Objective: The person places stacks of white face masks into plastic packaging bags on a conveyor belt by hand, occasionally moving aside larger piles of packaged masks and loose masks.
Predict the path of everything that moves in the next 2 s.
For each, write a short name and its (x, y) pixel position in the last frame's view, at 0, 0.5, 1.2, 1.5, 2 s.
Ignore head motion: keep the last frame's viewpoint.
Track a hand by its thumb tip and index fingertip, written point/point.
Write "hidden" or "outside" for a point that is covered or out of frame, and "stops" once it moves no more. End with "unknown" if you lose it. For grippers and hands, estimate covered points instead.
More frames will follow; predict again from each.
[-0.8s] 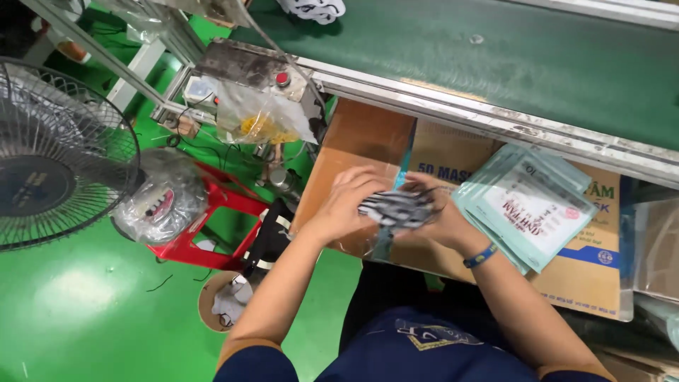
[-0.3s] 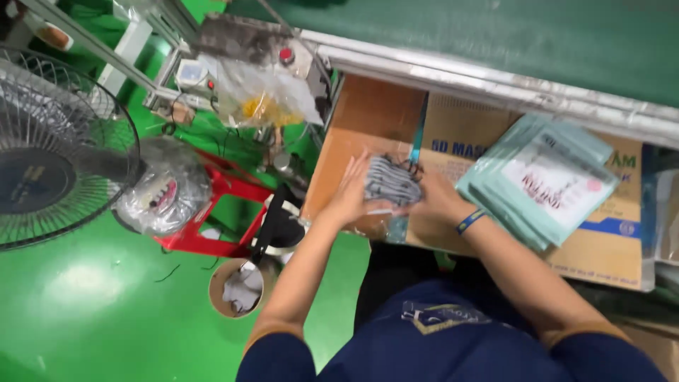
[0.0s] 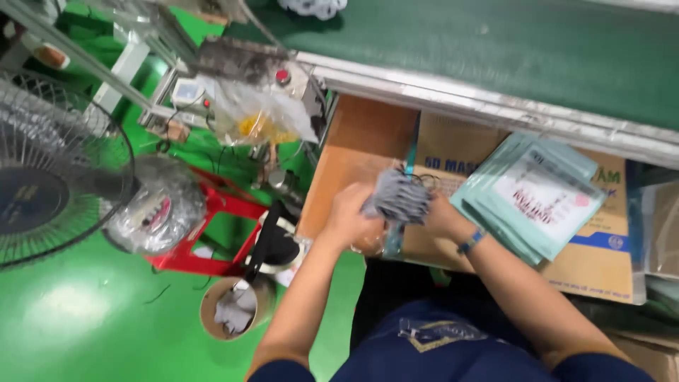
stack of white face masks: (400, 197) (380, 242) (484, 267) (486, 265) (491, 218)
light green printed plastic packaging bag: (543, 202) (543, 202) (538, 180) (533, 177) (544, 187)
left hand: (383, 207)/(379, 177) (371, 241)/(374, 221) (475, 261)/(479, 241) (476, 257)/(480, 241) (472, 214)/(486, 197)
right hand: (416, 191)/(398, 186) (490, 231)/(487, 224) (515, 212)/(519, 198) (514, 204)/(515, 180) (541, 208)/(533, 195)

